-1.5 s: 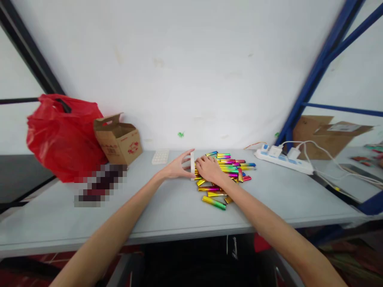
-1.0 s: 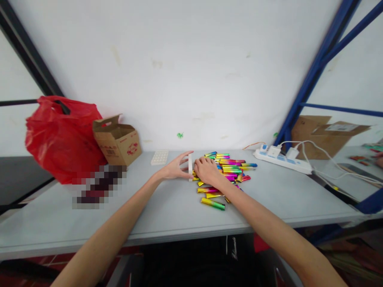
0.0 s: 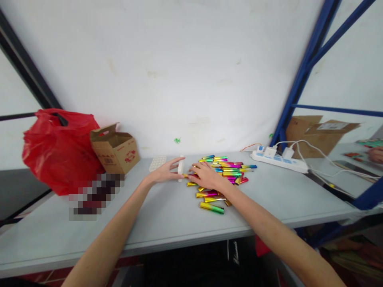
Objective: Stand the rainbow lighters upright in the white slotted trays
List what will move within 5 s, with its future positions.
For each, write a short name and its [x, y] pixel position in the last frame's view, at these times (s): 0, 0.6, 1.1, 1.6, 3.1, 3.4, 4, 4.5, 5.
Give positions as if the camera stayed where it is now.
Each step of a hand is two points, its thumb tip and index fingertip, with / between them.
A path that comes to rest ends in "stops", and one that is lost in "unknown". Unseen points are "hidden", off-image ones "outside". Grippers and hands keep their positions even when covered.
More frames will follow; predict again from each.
white slotted tray: [181, 168] [182, 162] [188, 159] stops
white slotted tray: [157, 163] [157, 163] [157, 163] [161, 162] [191, 175] stops
blue and gold lighter: [208, 158] [208, 158] [208, 158] hidden [204, 155] [203, 159] [193, 161] [185, 166] [184, 166]
left hand: [184, 177]/[187, 158] [177, 167]/[178, 160] [182, 163]/[184, 161] [164, 169]/[160, 163] [187, 186]/[185, 170] [188, 186]/[186, 173] stops
right hand: [189, 176]/[190, 173] [196, 168]/[197, 169] [212, 161]/[210, 159] unknown

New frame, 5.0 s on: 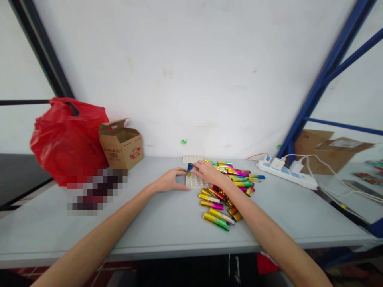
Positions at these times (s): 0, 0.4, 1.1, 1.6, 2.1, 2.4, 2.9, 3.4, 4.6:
silver and gold lighter: hidden hidden [219, 166] [220, 165] [212, 159] [211, 156] [206, 165] [203, 166] [190, 171]
right hand: [192, 170]/[194, 170] [212, 167]/[213, 169] [216, 169]/[215, 166] [215, 157]/[220, 161] [212, 159]/[218, 158] [205, 161]/[206, 156] [199, 161]/[206, 174] [197, 164]/[204, 173] [187, 177]/[192, 174]

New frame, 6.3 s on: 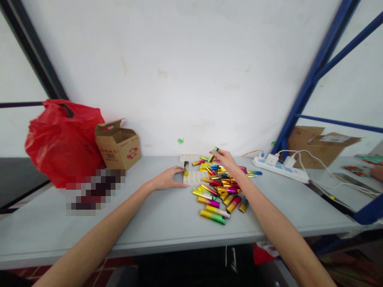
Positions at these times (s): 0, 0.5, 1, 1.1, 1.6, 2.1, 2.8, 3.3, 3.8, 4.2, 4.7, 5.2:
green and gold lighter: [213, 155] [203, 162] [200, 165] [199, 165] [190, 169] [187, 173] [186, 171] [186, 171] [186, 171] [186, 171] [186, 171] hidden
green and gold lighter: [205, 159] [205, 159] [205, 159] [205, 159] [205, 159] [205, 159] [208, 156] [206, 162] [205, 164] [200, 167] [189, 175] [186, 174]
right hand: [210, 151]/[210, 155] [200, 153]/[202, 166] unknown

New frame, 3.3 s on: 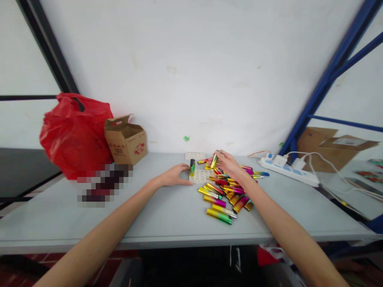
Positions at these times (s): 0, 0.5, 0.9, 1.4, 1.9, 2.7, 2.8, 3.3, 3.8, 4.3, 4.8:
green and gold lighter: [214, 160] [213, 163] [207, 165] [195, 173] [192, 171] [192, 171] [192, 171] [192, 171] [192, 171] [192, 171] hidden
magenta and gold lighter: hidden hidden hidden hidden hidden [225, 154] [224, 153] [225, 156] [218, 159] [199, 170] [194, 169]
right hand: [215, 153]/[215, 156] [205, 161]/[211, 170] [200, 164]/[202, 171] [195, 170]/[197, 174] [198, 167]/[199, 167] [223, 156]/[221, 155] [222, 153]/[222, 154] [218, 150]/[219, 160] [209, 156]/[214, 165] [195, 170]/[200, 175] [191, 178]/[197, 179]

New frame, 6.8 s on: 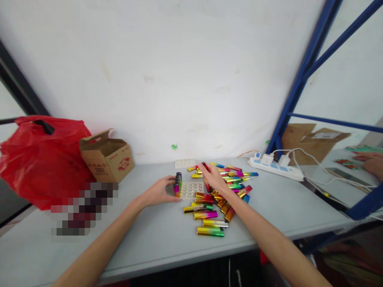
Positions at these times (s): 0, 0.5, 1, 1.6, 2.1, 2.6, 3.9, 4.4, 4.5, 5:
red and gold lighter: [206, 168] [195, 170] [182, 180] stops
blue and gold lighter: hidden hidden hidden hidden [204, 170] [200, 174] [195, 178] [187, 179] stops
right hand: [198, 164]/[204, 174] [195, 167]/[197, 175] [184, 178]/[188, 180] [191, 177]/[190, 175] [203, 172]/[200, 170] [198, 166]/[198, 173] [187, 177]/[191, 182] [183, 179]/[187, 179] [183, 179]/[187, 178] [185, 180]/[191, 180]

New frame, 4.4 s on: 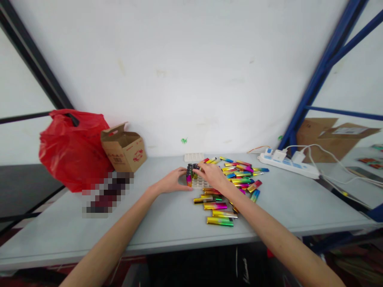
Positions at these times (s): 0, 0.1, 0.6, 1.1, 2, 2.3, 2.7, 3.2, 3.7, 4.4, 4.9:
blue and gold lighter: hidden hidden hidden [226, 160] [222, 154] [218, 159] [218, 159] [207, 165] [197, 173] stops
right hand: [193, 170]/[197, 170] [193, 170]/[196, 169] [195, 171]/[200, 171] [228, 162]/[226, 160] [216, 153]/[220, 157] [215, 152]/[213, 159] [211, 154]/[217, 166] [202, 164]/[202, 170] [195, 172]/[198, 175] [207, 162]/[204, 163] [208, 163]/[204, 162]

